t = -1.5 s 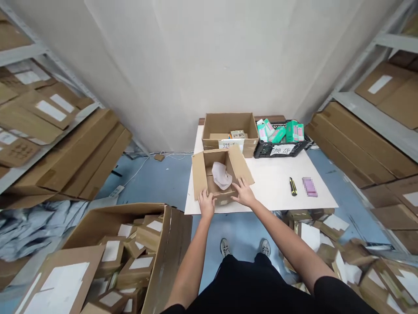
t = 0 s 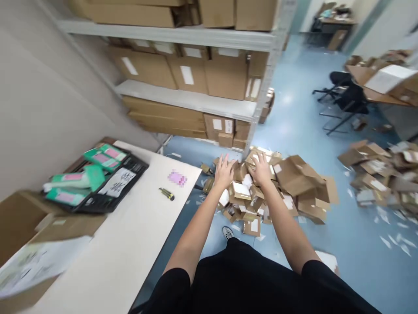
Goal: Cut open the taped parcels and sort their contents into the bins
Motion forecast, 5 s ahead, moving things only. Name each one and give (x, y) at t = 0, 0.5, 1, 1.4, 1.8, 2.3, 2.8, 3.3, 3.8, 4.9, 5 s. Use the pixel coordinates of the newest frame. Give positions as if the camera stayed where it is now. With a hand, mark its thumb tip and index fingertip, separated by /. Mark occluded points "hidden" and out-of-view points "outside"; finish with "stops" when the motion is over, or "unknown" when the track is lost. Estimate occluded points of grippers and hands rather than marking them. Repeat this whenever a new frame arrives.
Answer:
taped cardboard parcel with white label: outside outside outside outside outside outside outside (121, 256) (111, 264) (121, 252) (120, 254)
yellow and black utility knife: (167, 194) (167, 194) (167, 194) (167, 194) (167, 194) (167, 194) (167, 194) (167, 194) (167, 194) (135, 208) (105, 231)
left hand: (231, 171)/(234, 161) (107, 257)/(96, 247) outside outside outside outside outside (127, 287)/(108, 285) (72, 283)/(46, 286) (122, 268)/(92, 268) (123, 268)/(94, 267)
right hand: (250, 167)/(250, 158) (126, 229)/(110, 223) outside outside outside outside outside (147, 243)/(133, 236) (127, 241)/(130, 230) (139, 212)/(136, 205) (114, 231)/(106, 226)

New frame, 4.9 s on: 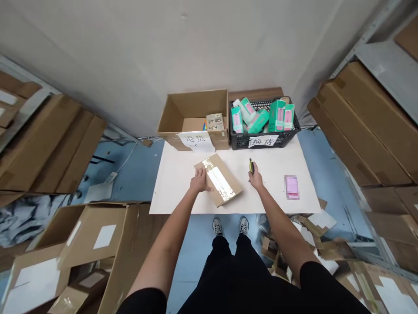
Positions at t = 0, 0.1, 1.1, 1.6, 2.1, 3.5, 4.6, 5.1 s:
yellow and black utility knife: (251, 167) (231, 162) (227, 193) (248, 176) hidden (249, 171) (246, 152) (253, 181)
left hand: (212, 191)/(205, 168) (213, 191)/(206, 168) (218, 189)/(209, 168) (220, 190)/(218, 174) (233, 189)/(222, 175) (212, 172)/(207, 163) (234, 195)/(223, 176) (240, 192)/(225, 178)
right hand: (249, 173)/(251, 164) (232, 168)/(232, 158) (230, 202)/(228, 191) (236, 183)/(252, 172) unknown

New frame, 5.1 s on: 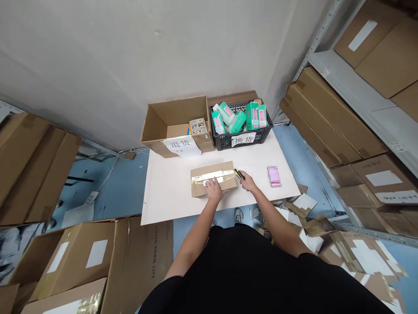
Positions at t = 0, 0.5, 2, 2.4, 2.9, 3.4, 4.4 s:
yellow and black utility knife: (240, 175) hidden (241, 179) (240, 175) (239, 180) (245, 180) (244, 184)
left hand: (229, 188)/(214, 177) (227, 188)/(215, 177) (215, 192)/(215, 177) (216, 192)/(215, 177) (216, 192)/(215, 178) (219, 191)/(215, 175) (218, 190)/(214, 174)

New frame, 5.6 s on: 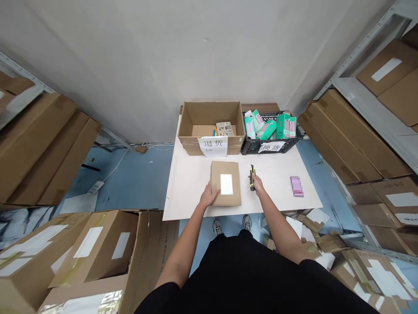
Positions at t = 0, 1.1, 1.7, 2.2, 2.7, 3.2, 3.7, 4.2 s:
taped cardboard parcel with white label: (225, 183) (225, 180) (225, 178) (229, 176) (239, 176) (238, 175) (239, 174) (242, 175)
yellow and black utility knife: (252, 177) (221, 163) (239, 175) (256, 187) (261, 182) (266, 178) (266, 182) (261, 157)
left hand: (218, 188)/(211, 181) (222, 189)/(219, 168) (220, 189)/(219, 169) (226, 186)/(220, 170) (242, 187)/(233, 178) (240, 187)/(236, 177) (239, 176)/(233, 169) (234, 184)/(233, 178)
right hand: (251, 171)/(248, 177) (219, 165)/(221, 160) (229, 189)/(228, 178) (250, 189)/(257, 181) unknown

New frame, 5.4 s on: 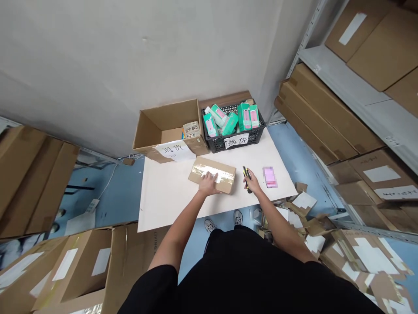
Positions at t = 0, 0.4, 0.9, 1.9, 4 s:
taped cardboard parcel with white label: (212, 174) (212, 179) (212, 179) (204, 182) (191, 184)
yellow and black utility knife: (247, 177) (240, 180) (242, 183) (255, 180) (255, 182)
left hand: (222, 193)/(217, 173) (228, 190)/(216, 176) (228, 190)/(216, 175) (210, 184)/(204, 179) (167, 193)/(167, 185)
right hand: (244, 174)/(247, 168) (236, 179)/(236, 174) (238, 183)/(237, 177) (245, 177)/(248, 174) unknown

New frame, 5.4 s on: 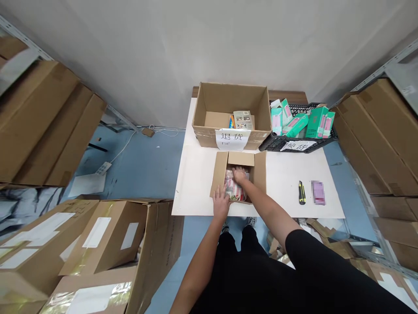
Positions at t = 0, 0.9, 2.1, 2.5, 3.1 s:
taped cardboard parcel with white label: (238, 177) (201, 176) (197, 181) stops
book with stars-and-stripes cover: (234, 187) (272, 185) (260, 180) (266, 181) (286, 160)
clear plastic wrap: (233, 181) (273, 180) hidden (243, 175) hidden
left hand: (230, 201)/(229, 199) (193, 202)/(194, 199) unknown
right hand: (233, 179)/(232, 171) (273, 171)/(273, 169) (271, 196)/(266, 183) (277, 193)/(272, 182) (297, 170)/(290, 158)

